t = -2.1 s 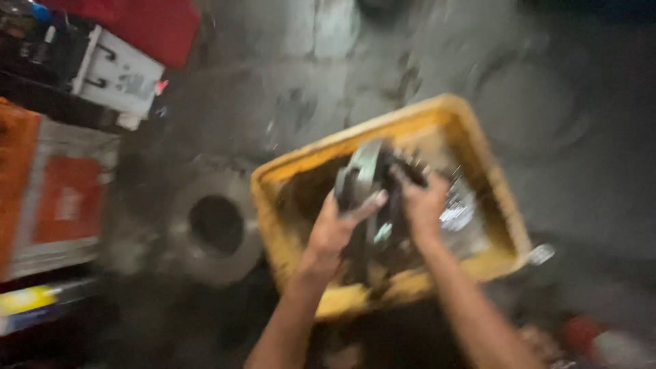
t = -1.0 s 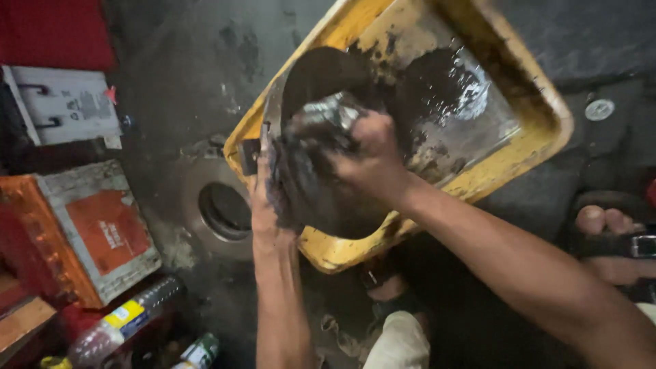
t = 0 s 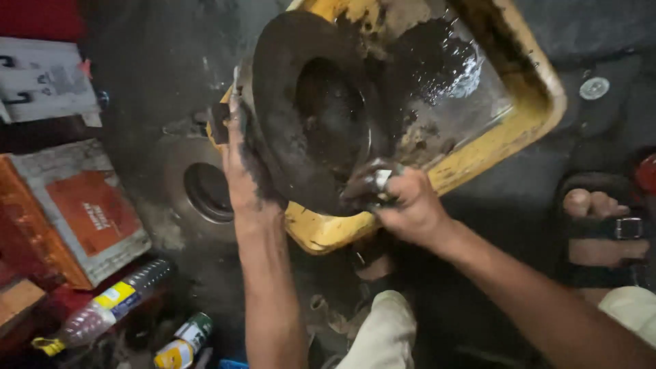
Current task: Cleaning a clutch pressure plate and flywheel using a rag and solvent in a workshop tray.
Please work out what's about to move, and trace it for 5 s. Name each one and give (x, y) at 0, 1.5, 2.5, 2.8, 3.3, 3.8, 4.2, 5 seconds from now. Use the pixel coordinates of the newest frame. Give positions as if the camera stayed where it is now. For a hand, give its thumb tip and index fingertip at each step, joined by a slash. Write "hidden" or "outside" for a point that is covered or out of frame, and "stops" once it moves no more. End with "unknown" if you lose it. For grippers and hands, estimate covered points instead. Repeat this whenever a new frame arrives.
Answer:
dark metal clutch pressure plate: (316, 113) (284, 141) (288, 134) (290, 131) (291, 131) (290, 132) (285, 133) (295, 135)
black oily rag: (361, 193) (406, 38) (420, 70) (421, 69) (410, 97) (368, 62) (363, 84) (298, 55)
left hand: (233, 129)/(250, 104) (236, 125)/(256, 108) (243, 121)/(256, 102) (240, 117)/(260, 102) (242, 114)/(259, 100) (259, 132)/(255, 112) (235, 124)/(250, 111) (235, 112)/(249, 101)
right hand: (373, 209)/(357, 194) (423, 64)/(415, 49) (434, 90)/(435, 84) (439, 113)/(439, 109) (421, 116)/(416, 110) (398, 87)/(378, 64) (383, 123)/(365, 102) (317, 74)/(296, 48)

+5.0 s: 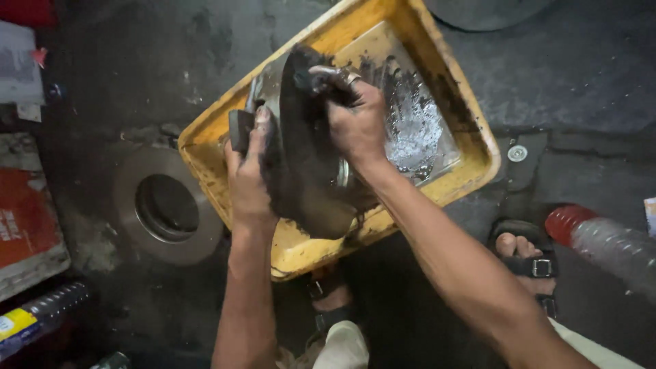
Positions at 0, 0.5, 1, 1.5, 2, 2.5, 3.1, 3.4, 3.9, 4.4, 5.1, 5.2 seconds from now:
black oily rag: (316, 77) (312, 71) (322, 120) (305, 82) (300, 91) (305, 113) (296, 128) (323, 216) (327, 214) (300, 88) (337, 210) (348, 209)
left hand: (259, 115)/(268, 109) (253, 126)/(258, 111) (252, 122)/(258, 109) (257, 123)/(268, 108) (248, 128)/(257, 112) (246, 125)/(258, 111) (238, 134)/(254, 118) (235, 137)/(250, 120) (230, 141)/(249, 117) (237, 138)/(251, 121) (259, 123)/(266, 106) (258, 121)/(268, 107)
right hand: (330, 96)/(316, 70) (306, 86)/(318, 58) (304, 122)/(297, 95) (317, 109)/(313, 85) (308, 116)/(312, 104) (311, 131)/(296, 105) (305, 142)/(287, 123) (337, 215)/(305, 208) (332, 224)/(306, 210) (314, 107)/(302, 90) (333, 221)/(328, 200) (343, 216)/(339, 197)

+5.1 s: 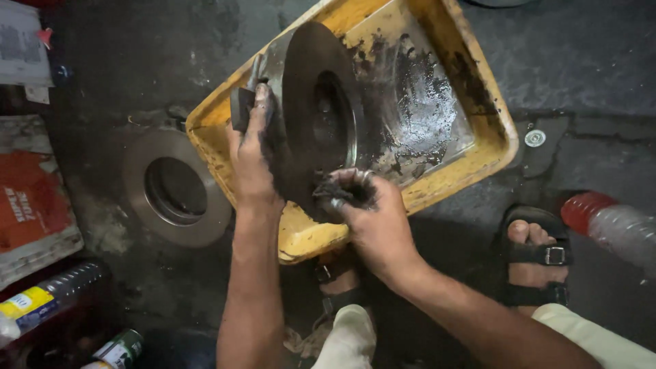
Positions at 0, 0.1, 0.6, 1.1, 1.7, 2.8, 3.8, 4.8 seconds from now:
dark metal clutch pressure plate: (310, 121) (311, 122) (311, 120) (313, 119) (305, 129) (315, 128) (308, 137) (322, 164)
black oily rag: (340, 193) (351, 192) (360, 209) (366, 190) (358, 158) (354, 113) (362, 126) (384, 154)
left hand: (258, 99)/(265, 82) (257, 97)/(267, 84) (254, 97)/(265, 86) (256, 102)/(264, 90) (255, 112)/(266, 108) (281, 113)/(284, 95) (278, 102)/(297, 99) (284, 164)/(237, 117)
right hand: (336, 204)/(331, 182) (346, 199)/(342, 180) (355, 210)/(352, 193) (359, 200)/(353, 180) (359, 158)/(345, 146) (378, 130)/(367, 132) (382, 125)/(377, 125) (368, 169)/(341, 157)

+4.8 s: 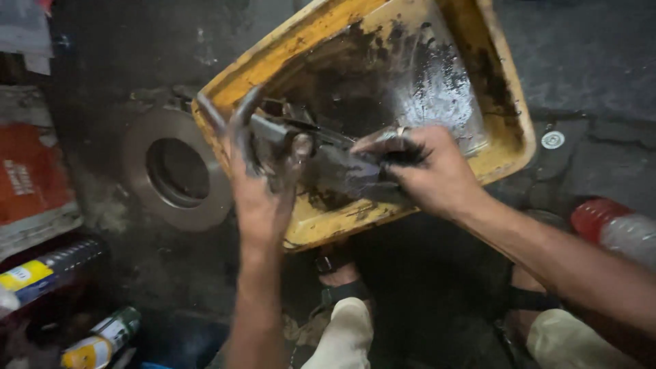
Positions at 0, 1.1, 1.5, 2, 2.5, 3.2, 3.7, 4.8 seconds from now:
dark metal clutch pressure plate: (333, 162) (302, 166) (301, 162) (295, 164) (306, 171) (305, 170) (301, 180) (302, 170)
black oily rag: (398, 156) (343, 207) (348, 208) (339, 206) (288, 116) (281, 136) (287, 124) (293, 136)
left hand: (295, 160)/(249, 108) (253, 161)/(206, 131) (248, 165)/(216, 143) (240, 170)/(208, 144) (274, 191)/(249, 161) (268, 188)/(248, 156) (270, 191)/(237, 134) (275, 180)/(229, 109)
right hand: (379, 170)/(352, 156) (357, 226)/(327, 223) (370, 228)/(340, 221) (360, 225)/(340, 220) (283, 122)/(275, 115) (286, 134)/(273, 133) (298, 123)/(293, 115) (301, 139)/(283, 128)

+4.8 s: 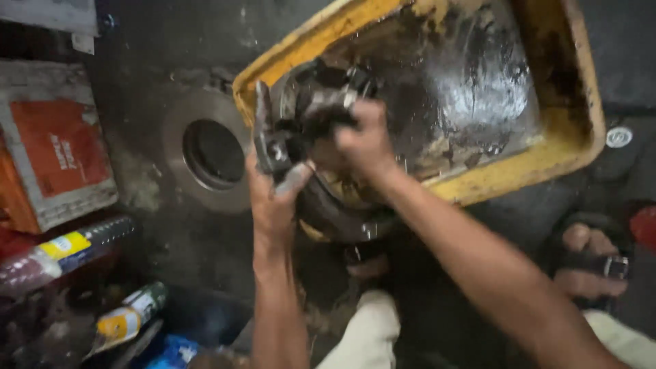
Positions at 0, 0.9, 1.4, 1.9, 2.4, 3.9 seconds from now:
dark metal clutch pressure plate: (340, 156) (330, 146) (328, 149) (331, 154) (326, 157) (322, 140)
black oily rag: (328, 119) (322, 160) (325, 150) (310, 160) (338, 152) (428, 60)
left hand: (312, 165)/(268, 88) (291, 169)/(286, 146) (250, 159)/(275, 136) (238, 155)/(272, 133) (249, 160)/(272, 142) (269, 115)/(249, 74)
right hand: (336, 123)/(318, 110) (329, 163)/(294, 136) (339, 169)/(311, 149) (326, 172)/(285, 156) (354, 169)/(319, 152) (425, 31)/(429, 59)

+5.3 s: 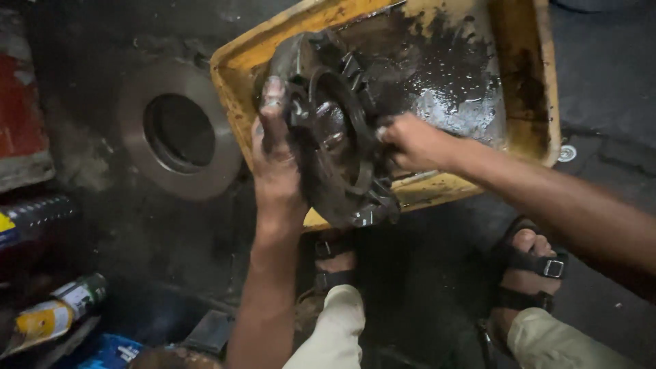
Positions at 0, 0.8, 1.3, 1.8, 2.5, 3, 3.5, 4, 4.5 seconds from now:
dark metal clutch pressure plate: (328, 128) (338, 127) (338, 126) (320, 115) (84, 158) (136, 141) (156, 142) stops
black oily rag: (381, 144) (386, 135) (395, 119) (456, 50) (450, 59) (446, 63) (444, 64) (446, 60) (450, 60)
left hand: (260, 110)/(307, 80) (281, 113)/(309, 86) (248, 125)/(299, 96) (279, 159)/(269, 62) (48, 132)/(52, 137) (192, 122)/(139, 127) (225, 148)/(168, 131) (204, 167)/(175, 147) (210, 182)/(183, 165)
right hand: (397, 150)/(381, 145) (400, 149)/(387, 140) (401, 129)/(388, 125) (459, 79)/(458, 57) (457, 83)/(456, 59) (456, 86)/(459, 69) (451, 84)/(453, 65) (455, 81)/(456, 62) (458, 77)/(457, 62)

